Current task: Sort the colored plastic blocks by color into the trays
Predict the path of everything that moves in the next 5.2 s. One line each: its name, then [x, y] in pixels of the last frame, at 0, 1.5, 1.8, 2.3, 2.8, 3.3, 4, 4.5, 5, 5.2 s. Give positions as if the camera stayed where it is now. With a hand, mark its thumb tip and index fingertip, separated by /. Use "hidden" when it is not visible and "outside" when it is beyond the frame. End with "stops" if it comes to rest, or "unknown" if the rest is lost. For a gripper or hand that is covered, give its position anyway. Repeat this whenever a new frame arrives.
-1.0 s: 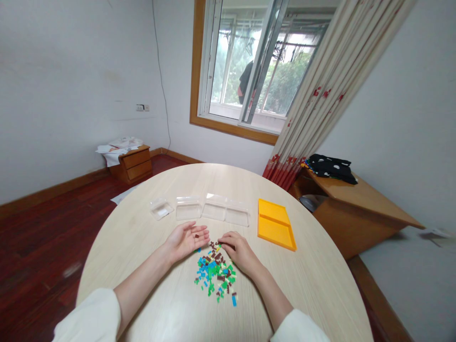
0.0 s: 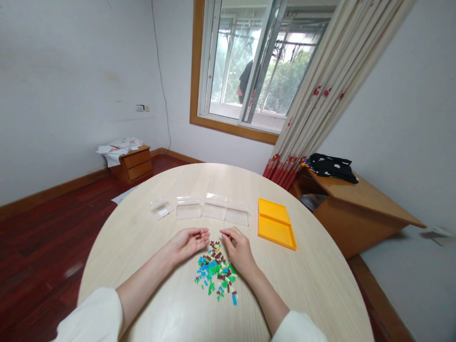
handful of small brown plastic blocks: [197, 237] [198, 238] [200, 239] [200, 240] [200, 240] [201, 240] [189, 233] [197, 235] [202, 239] [195, 235]
left hand: [202, 231]/[207, 228] [199, 225]/[210, 229] [200, 226]/[212, 233] [197, 228]/[191, 229] [197, 230]/[192, 229] [201, 227]/[212, 234] [195, 227]/[193, 225] [196, 223]/[208, 227] [201, 226]/[212, 231] [195, 227]/[200, 225]
right hand: [224, 235]/[217, 233] [221, 244]/[217, 247] [220, 234]/[216, 232] [221, 242]/[211, 239] [217, 245]/[211, 247] [222, 233]/[216, 231] [212, 243]/[206, 244] [217, 241]/[211, 241] [222, 233]/[218, 223] [222, 236]/[218, 236]

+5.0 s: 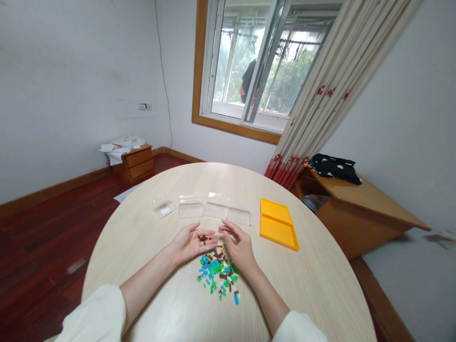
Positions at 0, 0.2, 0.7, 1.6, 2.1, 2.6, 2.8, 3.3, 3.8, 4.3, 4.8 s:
handful of small brown plastic blocks: [204, 238] [197, 234] [199, 236] [196, 235] [199, 237] [200, 239] [201, 240] [201, 240] [205, 242] [193, 233] [191, 234]
left hand: [203, 225]/[214, 231] [198, 226]/[202, 224] [199, 223]/[208, 226] [200, 229]/[197, 229] [202, 230]/[201, 230] [204, 230]/[208, 232] [204, 230]/[212, 232] [203, 227]/[214, 233] [205, 229]/[214, 234] [201, 229]/[197, 227] [200, 228]/[194, 227]
right hand: [225, 232]/[221, 222] [224, 235]/[221, 236] [223, 238]/[220, 241] [222, 255]/[217, 254] [224, 253]/[220, 253] [225, 250]/[221, 250] [224, 248]/[221, 249] [228, 243]/[225, 245] [217, 241]/[210, 239] [227, 236]/[222, 237] [229, 246]/[226, 249]

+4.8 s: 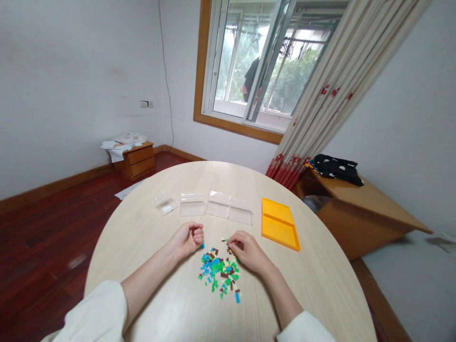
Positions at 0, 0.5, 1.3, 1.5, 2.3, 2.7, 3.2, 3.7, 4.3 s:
handful of small brown plastic blocks: [193, 232] [193, 232] [195, 233] [200, 235] [203, 238] [206, 242] stops
left hand: [202, 226]/[196, 225] [201, 227]/[197, 225] [202, 228]/[200, 226] [204, 228]/[207, 227] [206, 231]/[211, 228] [208, 230]/[218, 234] [206, 231]/[215, 231] unknown
right hand: [230, 244]/[227, 248] [228, 250]/[225, 251] [228, 245]/[225, 248] [228, 241]/[225, 245] [236, 252]/[232, 252] [234, 241]/[231, 243] [238, 248]/[234, 247] [242, 260]/[240, 262] [227, 234]/[224, 235]

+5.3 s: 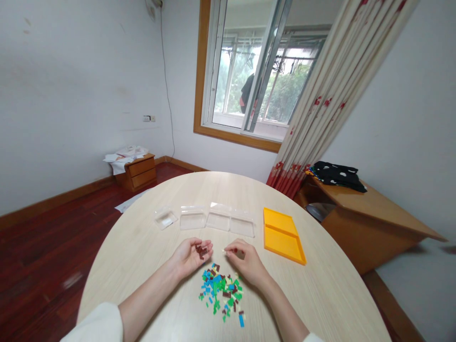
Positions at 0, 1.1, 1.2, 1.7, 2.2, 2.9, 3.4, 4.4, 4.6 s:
handful of small brown plastic blocks: [202, 251] [207, 256] [206, 256] [189, 246] [194, 245] [203, 254] [195, 251] [205, 257] [194, 250]
left hand: [203, 244]/[208, 239] [207, 244]/[217, 244] [207, 246]/[215, 243] [198, 239]/[191, 238] [197, 237]/[206, 232] [205, 241]/[216, 243] [205, 242]/[200, 242] [208, 244]/[216, 248] [204, 241]/[199, 243]
right hand: [226, 251]/[223, 253] [224, 245]/[219, 242] [227, 243]/[222, 240] [217, 265]/[217, 264] [215, 262]/[212, 266] [224, 247]/[219, 242] [228, 270]/[227, 268] [226, 248]/[223, 246] [224, 255]/[222, 256]

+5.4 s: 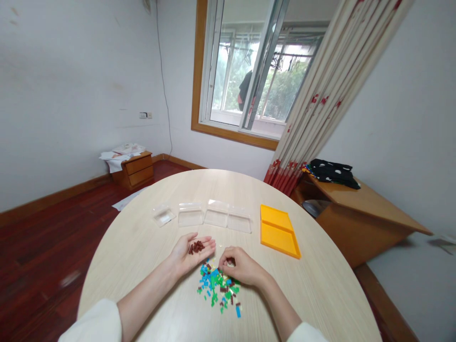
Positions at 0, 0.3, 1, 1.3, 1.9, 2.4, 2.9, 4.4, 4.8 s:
left hand: [200, 236]/[208, 236] [204, 238]/[215, 243] [196, 233]/[188, 238] [195, 234]/[192, 234] [196, 233]/[208, 235] [201, 237]/[197, 238] [197, 235]/[192, 237] [199, 238]/[204, 235] [204, 241]/[210, 237]
right hand: [223, 267]/[218, 271] [224, 245]/[222, 248] [210, 266]/[206, 267] [211, 269]/[203, 267] [216, 258]/[215, 256] [222, 245]/[218, 243] [207, 266]/[201, 265] [220, 244]/[217, 245] [218, 245]/[213, 243]

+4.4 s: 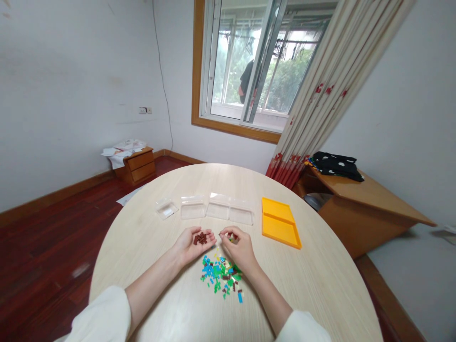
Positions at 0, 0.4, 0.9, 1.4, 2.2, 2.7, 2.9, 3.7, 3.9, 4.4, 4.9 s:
left hand: [202, 230]/[206, 227] [206, 233]/[212, 229] [205, 231]/[205, 231] [203, 229]/[200, 229] [202, 229]/[200, 229] [202, 230]/[200, 229] [202, 230]/[199, 228] [210, 237]/[216, 233] [209, 235]/[210, 232] [207, 233]/[203, 232] [206, 233]/[203, 232]
right hand: [222, 235]/[219, 236] [220, 236]/[215, 234] [223, 236]/[218, 236] [217, 255]/[213, 257] [215, 260]/[212, 265] [212, 268]/[209, 270] [212, 265]/[211, 269] [226, 238]/[220, 232] [228, 239]/[225, 238] [229, 262]/[223, 259] [227, 261]/[219, 261]

